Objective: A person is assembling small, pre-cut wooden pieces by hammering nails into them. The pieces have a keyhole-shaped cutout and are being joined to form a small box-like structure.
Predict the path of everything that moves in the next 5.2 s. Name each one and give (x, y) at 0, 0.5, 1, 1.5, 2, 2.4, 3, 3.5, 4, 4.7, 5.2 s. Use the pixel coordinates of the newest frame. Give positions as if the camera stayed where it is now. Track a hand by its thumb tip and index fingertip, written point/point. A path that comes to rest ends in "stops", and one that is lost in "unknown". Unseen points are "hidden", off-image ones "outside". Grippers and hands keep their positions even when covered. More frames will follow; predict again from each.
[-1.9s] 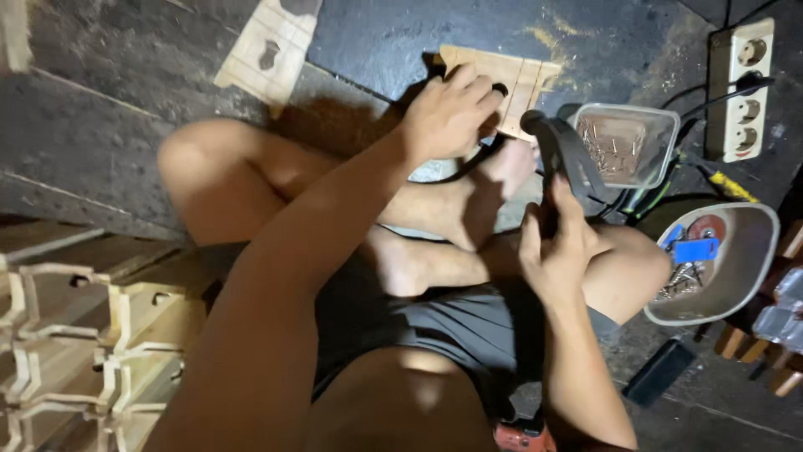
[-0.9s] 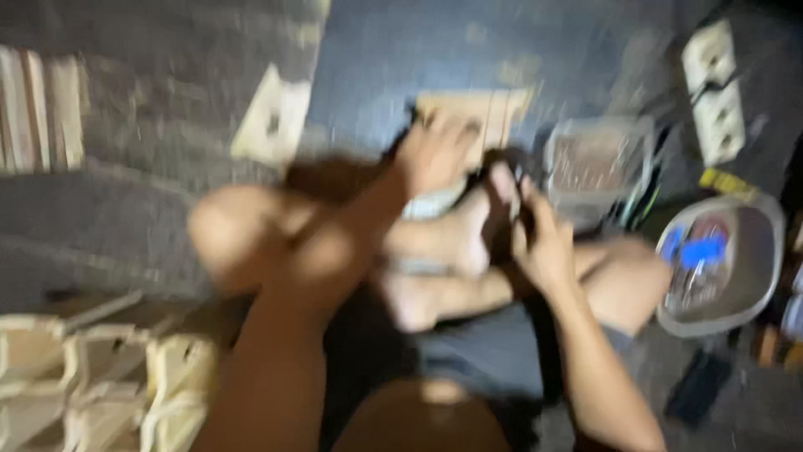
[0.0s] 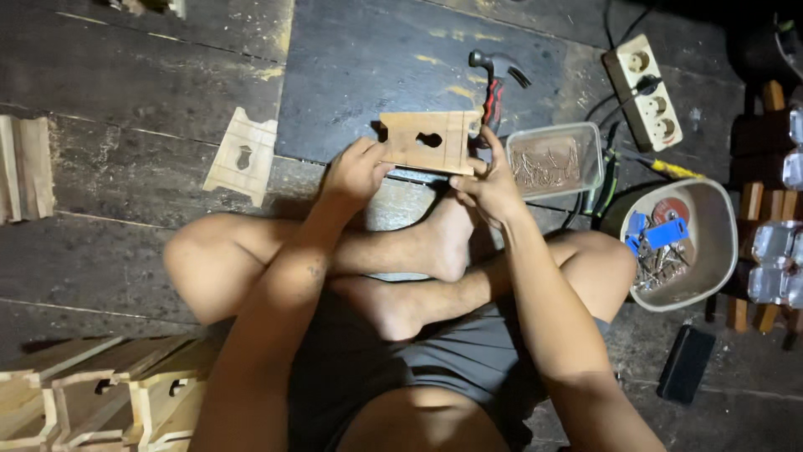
claw hammer with red and black handle: (494, 90) (494, 90) (505, 59) (510, 65) stops
small metal nail: hidden hidden hidden hidden hidden (493, 104) (517, 167) (491, 178) (485, 195) (407, 159) (404, 158)
right hand: (449, 183)/(483, 137) (472, 181)/(481, 121) (501, 68)/(517, 53) (479, 138)/(484, 123) (501, 128)/(494, 122) (497, 111)/(495, 102) (528, 169)/(533, 158) (501, 180)/(503, 168) (487, 202)/(489, 156) (417, 159)/(418, 135) (410, 161)/(415, 144)

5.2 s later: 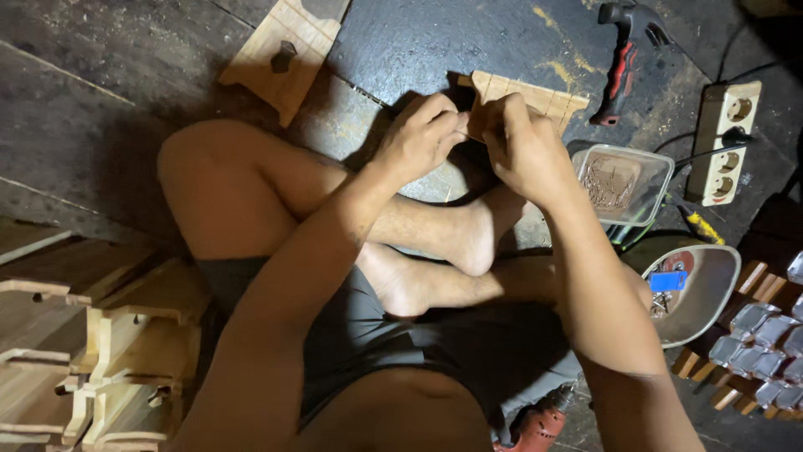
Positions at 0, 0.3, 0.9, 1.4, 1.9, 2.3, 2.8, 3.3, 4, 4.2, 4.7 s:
claw hammer with red and black handle: (624, 58) (624, 58) (621, 45) (623, 45) (641, 88) (528, 172) (523, 166) (559, 185) (518, 168) (511, 161) (513, 170)
partly assembled wooden box: (524, 109) (525, 108) (516, 118) (517, 121) (520, 126) (523, 118) (523, 107) (521, 121) stops
left hand: (469, 128)/(452, 130) (450, 129)/(452, 128) (474, 141)/(476, 113) (478, 133)/(479, 129) (478, 136)/(479, 130) (477, 133)/(479, 126) (486, 129)/(483, 119) (472, 132)/(469, 119) (462, 126)/(459, 131) (463, 119)/(457, 128) (459, 126)/(459, 128)
right hand: (485, 137)/(502, 120) (486, 134)/(495, 127) (587, 81)/(623, 63) (605, 68)/(638, 53) (602, 127)/(654, 80) (508, 208)/(532, 166) (510, 204)/(527, 162) (532, 216)/(573, 176) (512, 199)/(524, 159) (510, 202)/(521, 165) (518, 207)/(530, 166)

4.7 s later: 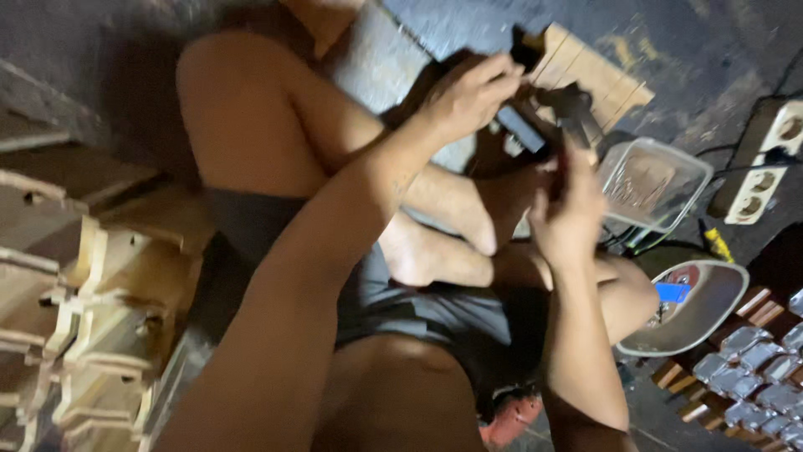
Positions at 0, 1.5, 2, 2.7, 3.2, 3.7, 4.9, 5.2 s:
claw hammer with red and black handle: (566, 138) (567, 126) (571, 132) (590, 134) (726, 67) (672, 48) stops
small metal nail: hidden hidden hidden hidden hidden hidden (650, 192) (583, 144)
left hand: (511, 82)/(511, 84) (533, 63)/(538, 50) (538, 59)/(539, 54) (529, 66)/(535, 56) (554, 93)/(543, 40) (560, 89)/(539, 44) (561, 103)/(552, 68) (555, 102)/(548, 66)
right hand: (559, 180)/(586, 136) (555, 172)/(580, 118) (556, 172)/(581, 130) (561, 178)/(577, 126) (684, 98)/(737, 49) (672, 155)/(671, 145) (671, 170)/(679, 176) (593, 139)/(603, 135)

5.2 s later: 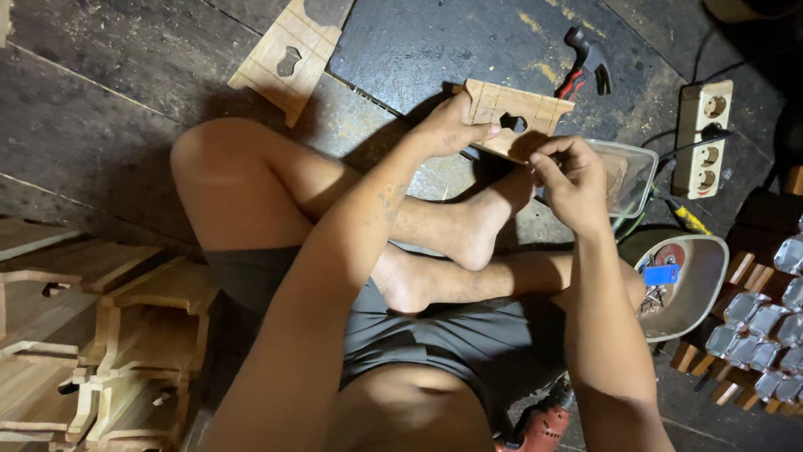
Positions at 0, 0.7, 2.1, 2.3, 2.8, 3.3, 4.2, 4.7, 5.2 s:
claw hammer with red and black handle: (578, 70) (578, 70) (578, 70) (578, 70) (578, 70) (578, 70) (583, 193) (534, 172) (582, 187)
small metal nail: (528, 163) (524, 153) hidden hidden hidden (505, 151) hidden hidden hidden
left hand: (497, 133)/(486, 105) (502, 134)/(489, 114) (498, 133)/(492, 112) (498, 134)/(498, 110) (498, 133)/(488, 115) (495, 134)/(494, 110) (494, 130)/(503, 109) (497, 137)/(512, 112) (494, 132)/(490, 127)
right hand: (535, 157)/(543, 152) (535, 150)/(560, 148) (525, 149)/(532, 134) (522, 149)/(530, 138) (518, 150)/(520, 128) (586, 97)/(607, 95) (552, 220)/(586, 189) (527, 202)/(547, 165) (542, 220)/(578, 188)

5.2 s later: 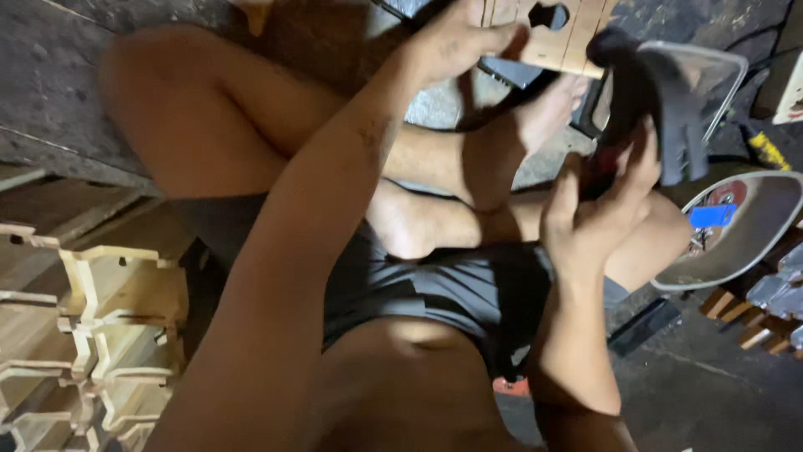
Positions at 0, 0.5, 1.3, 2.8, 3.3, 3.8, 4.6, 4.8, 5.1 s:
claw hammer with red and black handle: (631, 119) (622, 115) (596, 115) outside outside stops
partly assembled wooden box: (548, 23) (550, 14) (558, 21) (522, 11) (546, 52) (571, 125) (523, 2) (523, 8) (549, 11)
left hand: (521, 43)/(517, 36) (523, 42)/(521, 23) (521, 34)/(519, 7) (489, 58)/(468, 36) (495, 117)/(494, 113) (491, 147)/(533, 92) (451, 61)/(450, 20) (456, 63)/(451, 29) (469, 48)/outside
right hand: (571, 163)/(625, 121) (564, 158)/(611, 115) (561, 165)/(608, 122) outside (554, 46)/(627, 22) (546, 123)/(581, 103) (499, 85)/outside (502, 86)/outside (512, 84)/(539, 14)

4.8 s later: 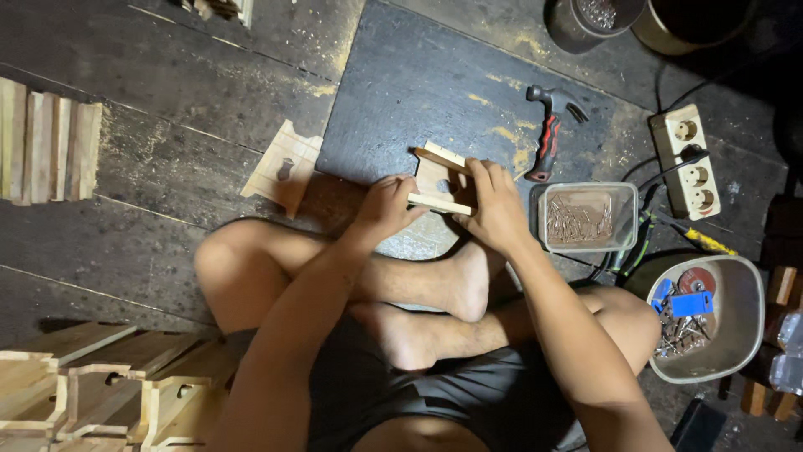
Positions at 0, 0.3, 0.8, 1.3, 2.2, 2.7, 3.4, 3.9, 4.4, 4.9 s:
partly assembled wooden box: (443, 180) (456, 180) (462, 177) (457, 175) (482, 200) stops
flat wooden panel with keyhole cutout: (285, 168) (285, 168) (285, 168) (285, 168) (289, 163) (446, 157) (461, 179) stops
left hand: (424, 210)/(414, 191) (425, 202)/(416, 168) (439, 166)/(432, 153) (436, 167)/(437, 153) (333, 193)/(293, 132) (444, 201)/(497, 137) (459, 217)/(489, 156) (467, 216)/(490, 160) (470, 218)/(490, 160) (462, 216)/(491, 162)
right hand: (456, 221)/(469, 160) (463, 218)/(464, 177) (450, 209)/(451, 205) (450, 211)/(452, 211) (474, 243)/(492, 215) (506, 240)/(529, 220) (491, 217)/(499, 196) (496, 216)/(509, 205) (562, 222)/(572, 206) (561, 228)/(565, 219)

